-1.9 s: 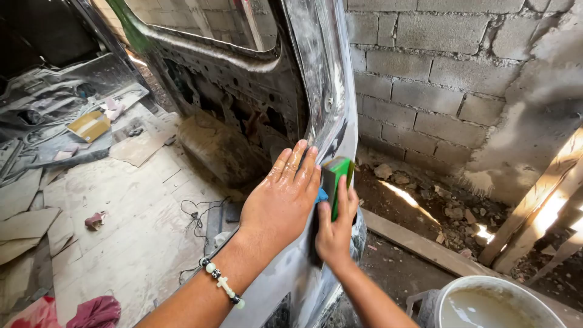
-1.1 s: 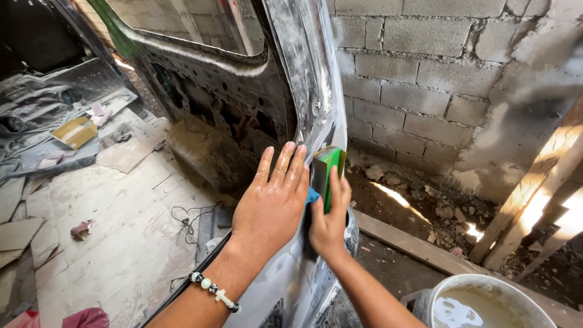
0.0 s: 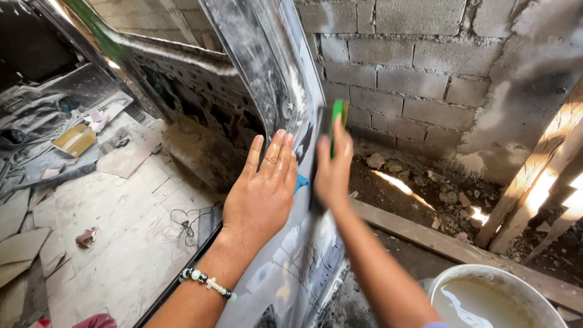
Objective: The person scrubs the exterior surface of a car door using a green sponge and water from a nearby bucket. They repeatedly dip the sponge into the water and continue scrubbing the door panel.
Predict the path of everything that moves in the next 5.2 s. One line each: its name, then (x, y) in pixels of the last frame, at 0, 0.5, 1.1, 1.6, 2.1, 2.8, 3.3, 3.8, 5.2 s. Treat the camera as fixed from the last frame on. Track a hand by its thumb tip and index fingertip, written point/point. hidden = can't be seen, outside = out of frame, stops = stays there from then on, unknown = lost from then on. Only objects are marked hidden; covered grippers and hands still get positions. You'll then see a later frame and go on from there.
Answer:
green sanding sponge block: (330, 141) (311, 202) (337, 144) (338, 148) (305, 205) (308, 173) (293, 214) (300, 197) (322, 166)
small blue sponge: (301, 182) (294, 174) (312, 172) (290, 189) (267, 207) (241, 227) (244, 231) (243, 237) hidden
left hand: (289, 183)/(289, 151) (296, 181)/(295, 159) (300, 186)/(304, 165) (290, 202)/(291, 189) (272, 249)/(274, 220) (260, 264)/(260, 244) (264, 265)/(264, 242) (264, 270)/(264, 245) (271, 263)/(270, 243)
right hand: (322, 139)/(339, 114) (298, 218)/(315, 190) (325, 149)/(342, 128) (330, 140)/(347, 119) (294, 214)/(313, 186) (301, 172)/(321, 147) (290, 221)/(308, 194) (292, 204)/(308, 176) (314, 167)/(334, 141)

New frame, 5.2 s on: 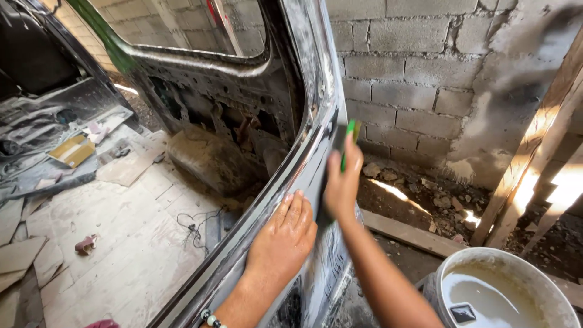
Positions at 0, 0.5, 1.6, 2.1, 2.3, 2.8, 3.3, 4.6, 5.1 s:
green sanding sponge block: (342, 155) (325, 194) (346, 180) (345, 172) (330, 199) (345, 179) (350, 175) (331, 209) (350, 151)
left hand: (304, 233)/(302, 217) (305, 233)/(305, 212) (309, 223)/(310, 196) (347, 137)/(343, 131) (334, 154)/(330, 146) (321, 183)/(322, 167) (324, 176)/(320, 172) (351, 134)/(345, 132) (336, 148)/(336, 136)
right hand: (335, 155)/(351, 133) (326, 190)/(343, 165) (339, 179)/(354, 163) (339, 164)/(352, 147) (320, 199)/(339, 178) (339, 169)/(353, 152) (346, 174)/(357, 162) (319, 216)/(337, 193) (341, 141)/(353, 129)

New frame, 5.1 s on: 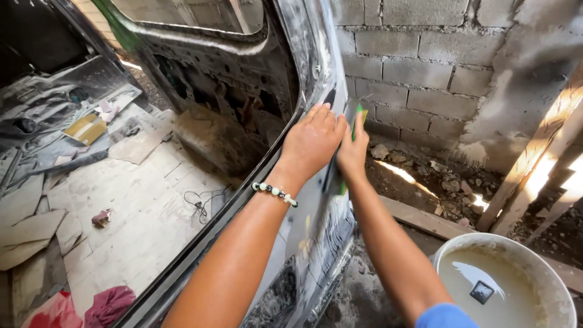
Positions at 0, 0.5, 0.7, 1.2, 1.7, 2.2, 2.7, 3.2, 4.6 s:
green sanding sponge block: (352, 134) (353, 123) (345, 117) (357, 87) (350, 100) (353, 100) (342, 116) (348, 102) (312, 196)
left hand: (335, 132)/(336, 119) (332, 132)/(331, 125) (332, 130)/(334, 116) (338, 128)/(336, 122) (329, 147)/(324, 140) (324, 152)/(321, 146) (321, 153)/(317, 149) (318, 151)/(317, 146) (317, 150)/(317, 143)
right hand: (343, 124)/(356, 112) (342, 114)/(356, 96) (335, 117)/(354, 94) (348, 77)/(361, 58) (343, 93)/(355, 70) (353, 71)/(363, 57) (337, 106)/(353, 82) (348, 77)/(359, 61) (302, 193)/(323, 170)

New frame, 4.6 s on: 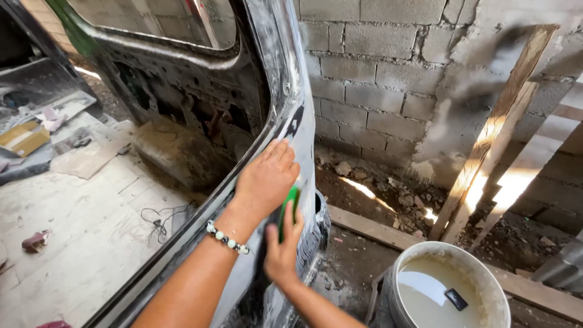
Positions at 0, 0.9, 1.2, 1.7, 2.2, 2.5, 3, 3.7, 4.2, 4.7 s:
green sanding sponge block: (284, 217) (317, 192) (316, 192) (317, 189) (318, 189) (304, 212) (313, 200) (300, 230) (313, 205) (287, 237)
left hand: (289, 173)/(289, 166) (295, 176)/(293, 172) (295, 174)/(293, 172) (295, 174)/(292, 171) (300, 176)/(295, 172) (299, 177)/(296, 171) (298, 175)/(294, 172) (297, 179)/(294, 174) (302, 181)/(299, 175) (299, 176)/(298, 171)
right hand: (274, 215)/(294, 191) (320, 180)/(328, 172) (314, 183)/(328, 170) (318, 178)/(323, 168) (311, 182)/(325, 166) (301, 201)/(317, 183) (312, 190)/(326, 175) (298, 222)/(315, 205) (310, 196)/(324, 183) (286, 225)/(305, 205)

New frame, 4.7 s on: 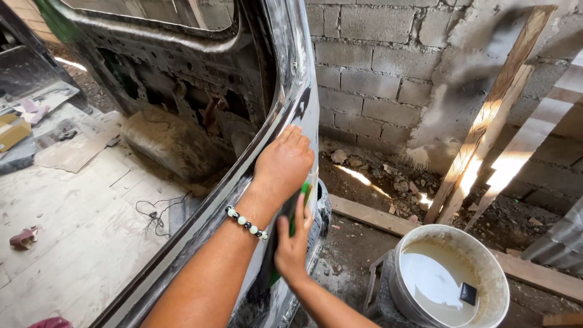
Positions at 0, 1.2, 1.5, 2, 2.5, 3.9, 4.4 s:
green sanding sponge block: (291, 221) (286, 206) (294, 213) (314, 178) (320, 155) (320, 141) (319, 150)
left hand: (303, 159)/(302, 154) (296, 162)/(306, 143) (306, 164)/(319, 136) (307, 167)/(319, 138) (306, 164)/(318, 131) (287, 217)/(286, 205) (295, 219)/(289, 206)
right hand: (289, 209)/(308, 188) (277, 198)/(298, 172) (288, 201)/(309, 176) (304, 168)/(321, 148) (310, 144)/(325, 129) (310, 137)/(327, 112) (312, 142)/(329, 115)

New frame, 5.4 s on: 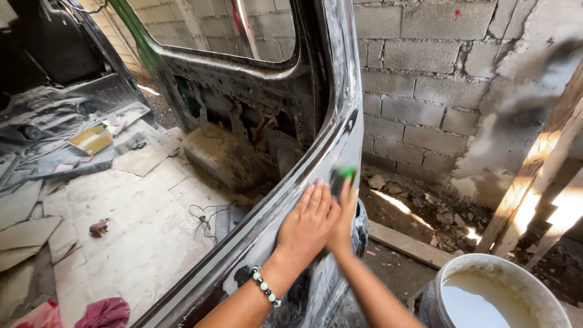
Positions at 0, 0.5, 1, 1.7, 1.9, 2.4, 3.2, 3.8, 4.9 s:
green sanding sponge block: (340, 192) (355, 167) (341, 184) (348, 193) (347, 208) (346, 213) (322, 247) (336, 231) (314, 262)
right hand: (320, 202)/(334, 182) (349, 165)/(365, 147) (339, 183)/(356, 162) (341, 195)/(360, 180) (330, 208)/(358, 192) (317, 227)/(344, 212) (309, 237)/(330, 221) (321, 224)/(346, 210) (306, 254)/(328, 234)

